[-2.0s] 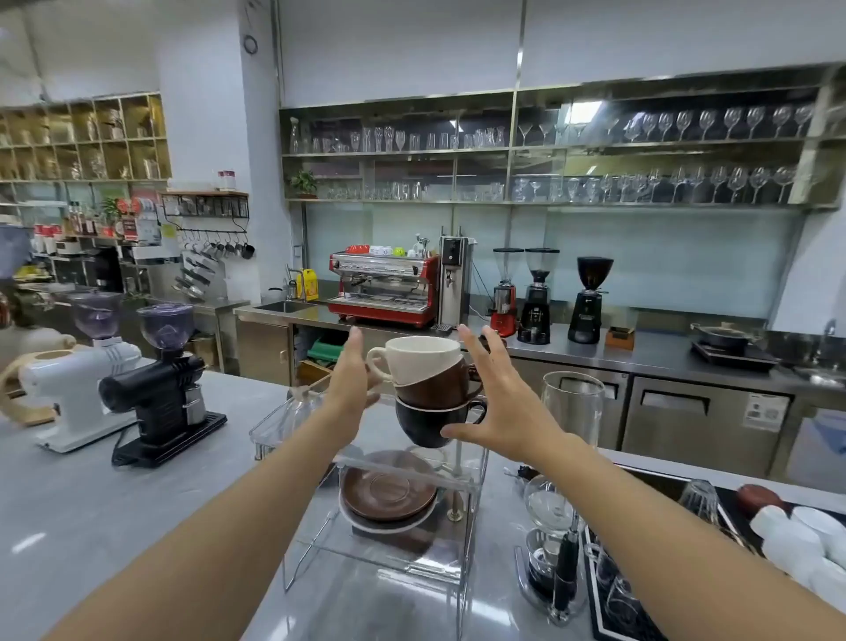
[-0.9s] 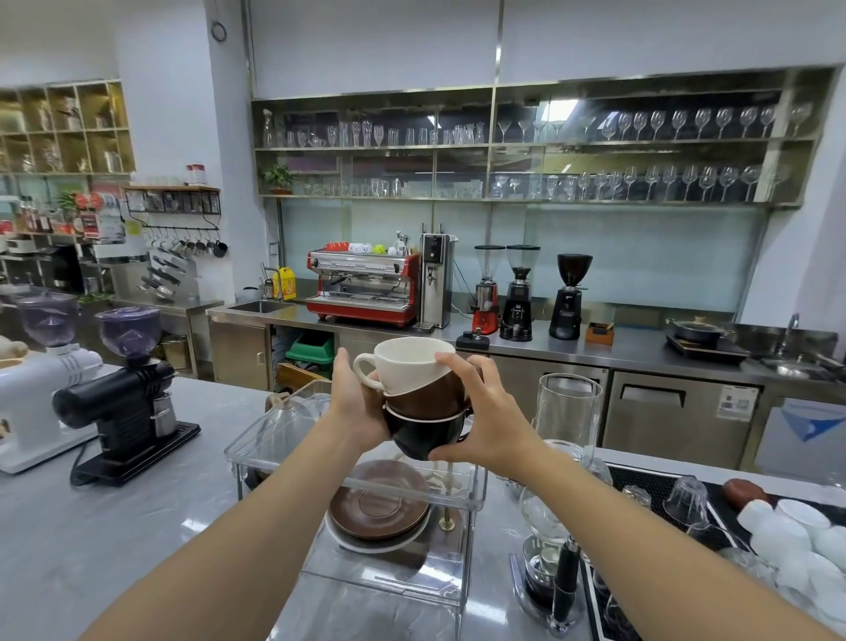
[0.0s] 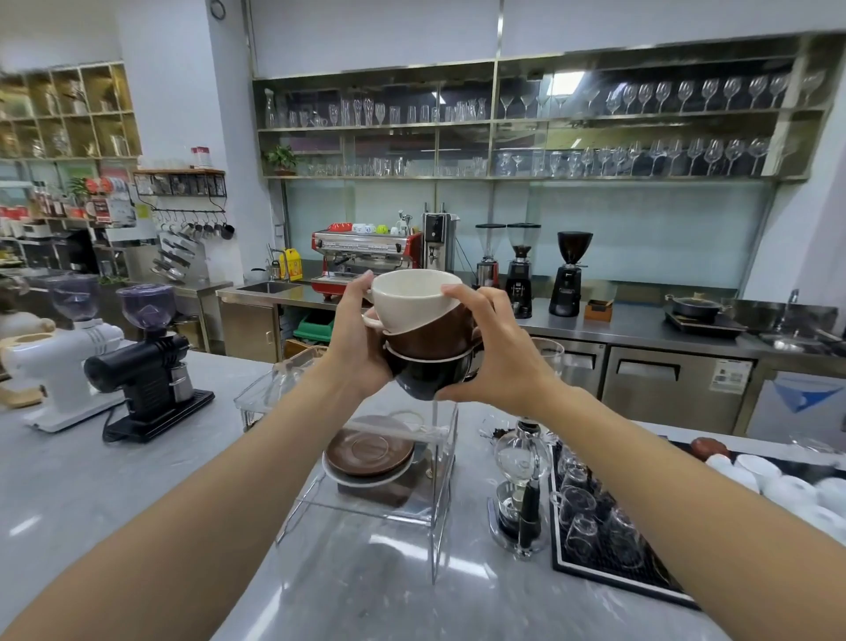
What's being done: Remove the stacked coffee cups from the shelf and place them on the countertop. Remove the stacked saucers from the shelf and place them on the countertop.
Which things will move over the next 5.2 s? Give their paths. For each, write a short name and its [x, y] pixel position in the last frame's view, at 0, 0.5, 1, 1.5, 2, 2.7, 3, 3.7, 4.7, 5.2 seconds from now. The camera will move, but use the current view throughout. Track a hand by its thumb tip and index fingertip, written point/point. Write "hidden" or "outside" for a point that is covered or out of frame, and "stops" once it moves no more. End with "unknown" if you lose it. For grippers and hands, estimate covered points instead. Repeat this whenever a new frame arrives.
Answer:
white coffee cup: [414, 299] [427, 340] [412, 434] [404, 532] [402, 580] [402, 589] [401, 592] [402, 602] [408, 616] [408, 616]
brown coffee cup: [431, 336] [451, 388] [437, 494] [422, 595] [413, 637] outside outside outside outside outside
black coffee cup: [428, 375] [447, 437] [436, 541] [426, 633] outside outside outside outside outside outside
left hand: [378, 278]/[422, 301] [381, 312]/[432, 335] [362, 406]/[412, 416] [358, 514]/[407, 516] [362, 557]/[398, 564] [361, 571]/[403, 575] [361, 575]/[403, 579] [361, 583]/[395, 587] [242, 552]/[288, 534] [270, 477]/[301, 467]
right hand: [436, 395]/[444, 290] [455, 459]/[465, 332] [445, 562]/[455, 434] outside/[440, 537] outside/[429, 584] outside/[428, 593] outside/[428, 595] outside/[429, 607] [378, 585]/[390, 529] [337, 522]/[359, 475]

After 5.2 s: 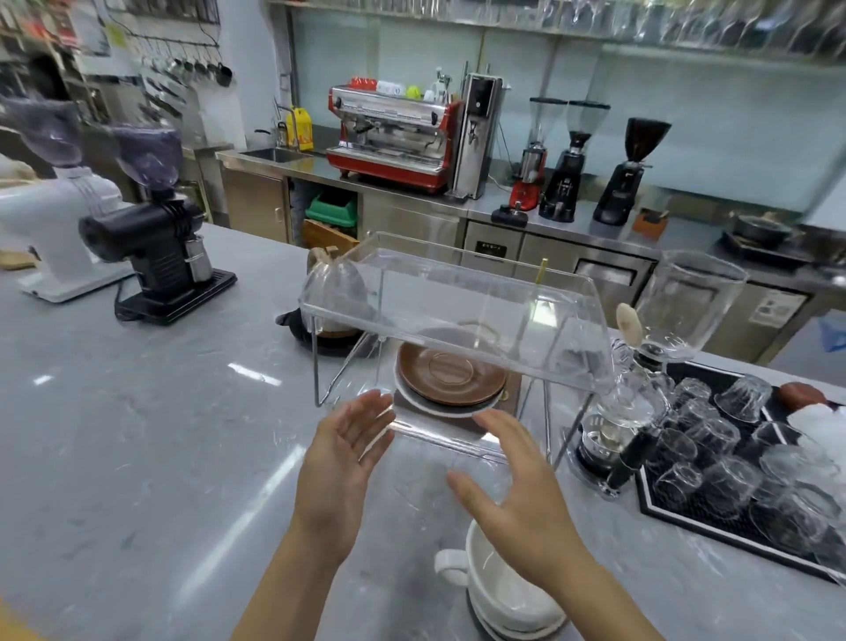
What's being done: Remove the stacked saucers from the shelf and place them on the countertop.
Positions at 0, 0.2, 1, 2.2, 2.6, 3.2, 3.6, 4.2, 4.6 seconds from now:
brown saucer: [452, 367] [452, 367] [443, 363] [438, 372] [433, 403] [444, 457] [528, 524] outside outside
black saucer: [449, 406] [449, 406] [434, 405] [426, 423] [420, 460] [430, 538] hidden hidden hidden
white saucer: [448, 414] [448, 414] [424, 407] [420, 427] [412, 463] [420, 541] hidden hidden hidden
left hand: [350, 404]/[384, 392] [365, 384]/[392, 371] [398, 307]/[406, 325] [384, 319]/[424, 334] [367, 343]/[406, 350] [359, 394]/[404, 393] [426, 459]/[474, 446] [633, 576]/[661, 551] [684, 599]/[699, 574]
right hand: [448, 473]/[467, 413] [437, 440]/[467, 378] [415, 405]/[469, 325] [406, 427]/[481, 327] [404, 473]/[472, 342] [414, 567]/[491, 392] outside/[589, 449] outside/[834, 581] outside

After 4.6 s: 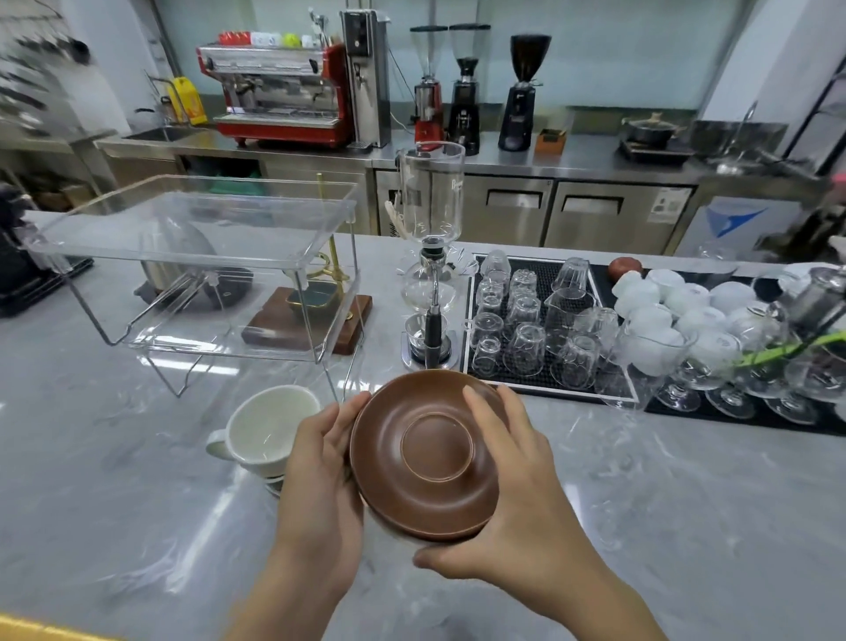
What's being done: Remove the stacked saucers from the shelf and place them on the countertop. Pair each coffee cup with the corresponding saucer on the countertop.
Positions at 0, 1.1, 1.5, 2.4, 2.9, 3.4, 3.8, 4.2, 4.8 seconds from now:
brown saucer: [434, 452] [459, 514] [461, 514] [462, 504] stops
black saucer: hidden [451, 590] [453, 589] [457, 575] [453, 554] stops
white saucer: hidden [443, 596] [446, 593] [452, 578] [446, 562] stops
left hand: [336, 407]/[380, 394] [382, 473]/[412, 466] [387, 476]/[418, 471] [406, 504]/[415, 466] [397, 513]/[399, 487] [379, 536]/[379, 534] [279, 542]/[258, 567] [229, 495]/[215, 382] [223, 366]/[86, 111]
right hand: [419, 572]/[463, 384] [447, 611]/[484, 451] [452, 604]/[485, 455] [452, 589]/[494, 444] [454, 591]/[509, 456] [469, 531]/[467, 503] [362, 551]/[368, 511] [275, 525]/[309, 376] [195, 418]/[378, 35]

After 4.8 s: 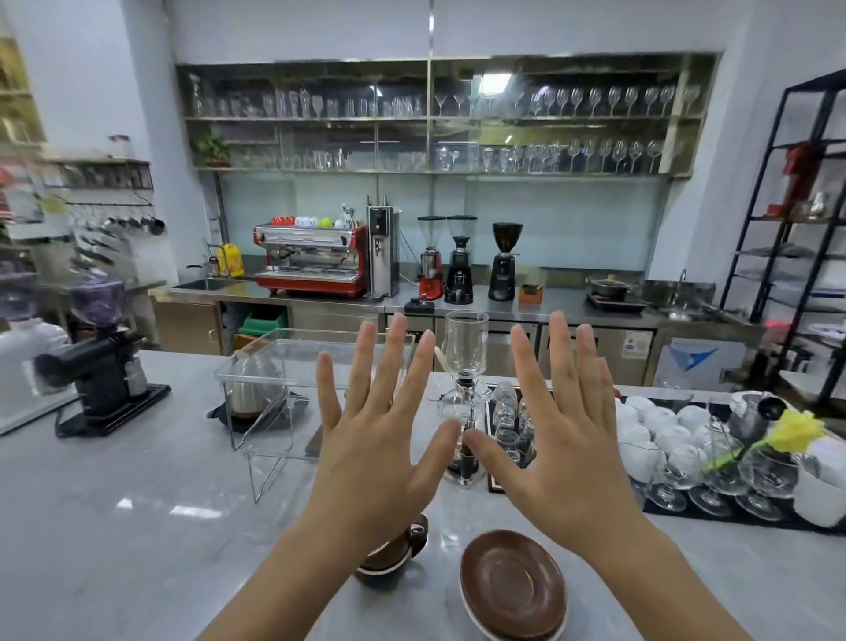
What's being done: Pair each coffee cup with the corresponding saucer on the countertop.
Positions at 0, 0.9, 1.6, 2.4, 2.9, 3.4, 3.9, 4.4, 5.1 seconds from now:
white coffee cup: [375, 513] [375, 513] [375, 513] [375, 513] [364, 507] [366, 487] [411, 470] [452, 465] [457, 486]
left hand: [452, 417]/[422, 334] [458, 404]/[425, 319] [392, 491]/[365, 416] [361, 553]/[347, 465] [357, 547]/[361, 492] [354, 530]/[364, 460] [406, 510]/[409, 450] [457, 496]/[450, 447] [453, 520]/[436, 484]
right hand: [469, 424]/[523, 326] [491, 411]/[539, 316] [470, 493]/[496, 405] [361, 559]/[391, 454] [341, 539]/[378, 459] [354, 524]/[381, 456] [393, 504]/[423, 419] [443, 495]/[462, 422] [455, 516]/[456, 454]

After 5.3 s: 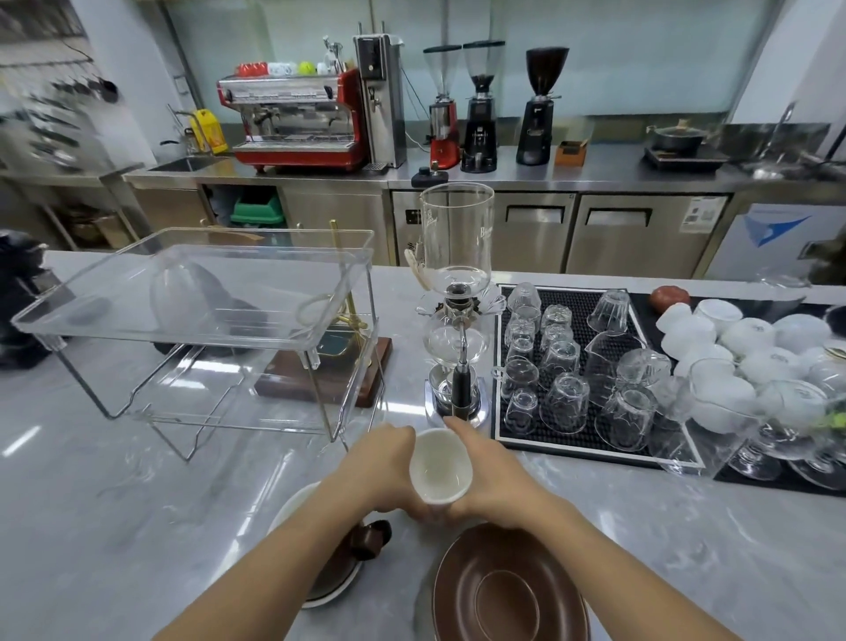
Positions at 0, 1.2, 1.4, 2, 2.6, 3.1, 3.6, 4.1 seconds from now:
brown coffee cup: [325, 549] [325, 549] [325, 549] [325, 549] [326, 534] [341, 517] [412, 539] [478, 570]
left hand: [439, 518]/[410, 460] [407, 538]/[375, 435] [337, 582]/[319, 448] [280, 624]/[282, 476] [290, 621]/[302, 481] [312, 605]/[317, 465] [403, 635]/[399, 476] outside/[468, 504]
right hand: [436, 515]/[440, 413] [403, 529]/[438, 406] [364, 547]/[397, 428] [352, 546]/[364, 506] [362, 541]/[350, 534] [392, 519]/[377, 513] [482, 553]/[467, 546] [554, 597]/[543, 590]

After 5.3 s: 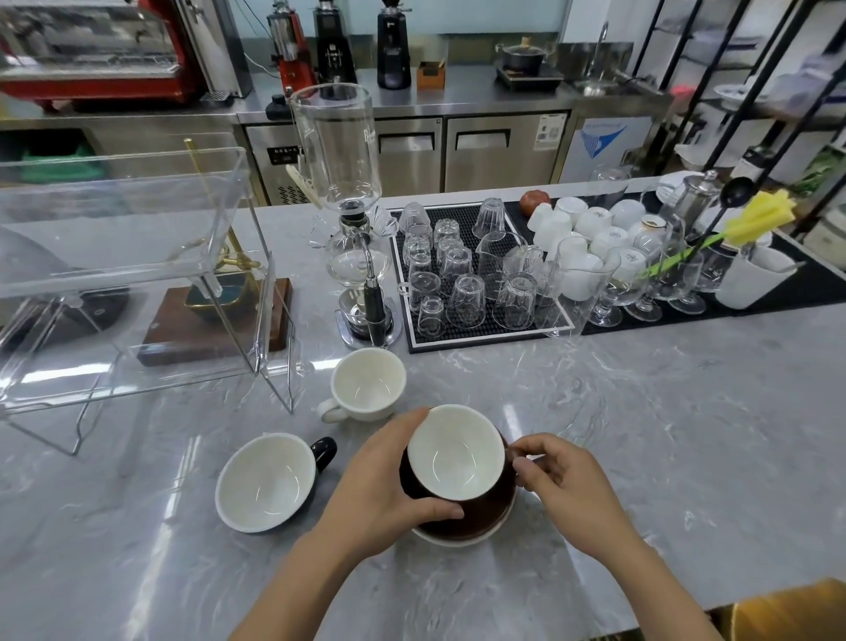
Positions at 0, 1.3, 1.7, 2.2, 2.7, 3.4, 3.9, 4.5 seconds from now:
brown coffee cup: [456, 455] [454, 454] [454, 452] [459, 444] [515, 411] [610, 405] [600, 405] [602, 410]
brown saucer: [459, 489] [459, 489] [450, 480] [450, 468] [505, 435] [599, 430] stops
left hand: [465, 516]/[436, 410] [407, 448]/[392, 439] [417, 458]/[392, 447] [422, 446]/[401, 436] [475, 404]/[459, 400] [572, 392]/[542, 380] [561, 392]/[540, 381] [552, 378]/[538, 380]
right hand: [516, 461]/[507, 453] [514, 452]/[513, 448] [498, 452]/[508, 444] [503, 446]/[510, 438] [557, 421]/[553, 419] [647, 419]/[644, 424] [636, 417]/[641, 424] [655, 419]/[658, 420]

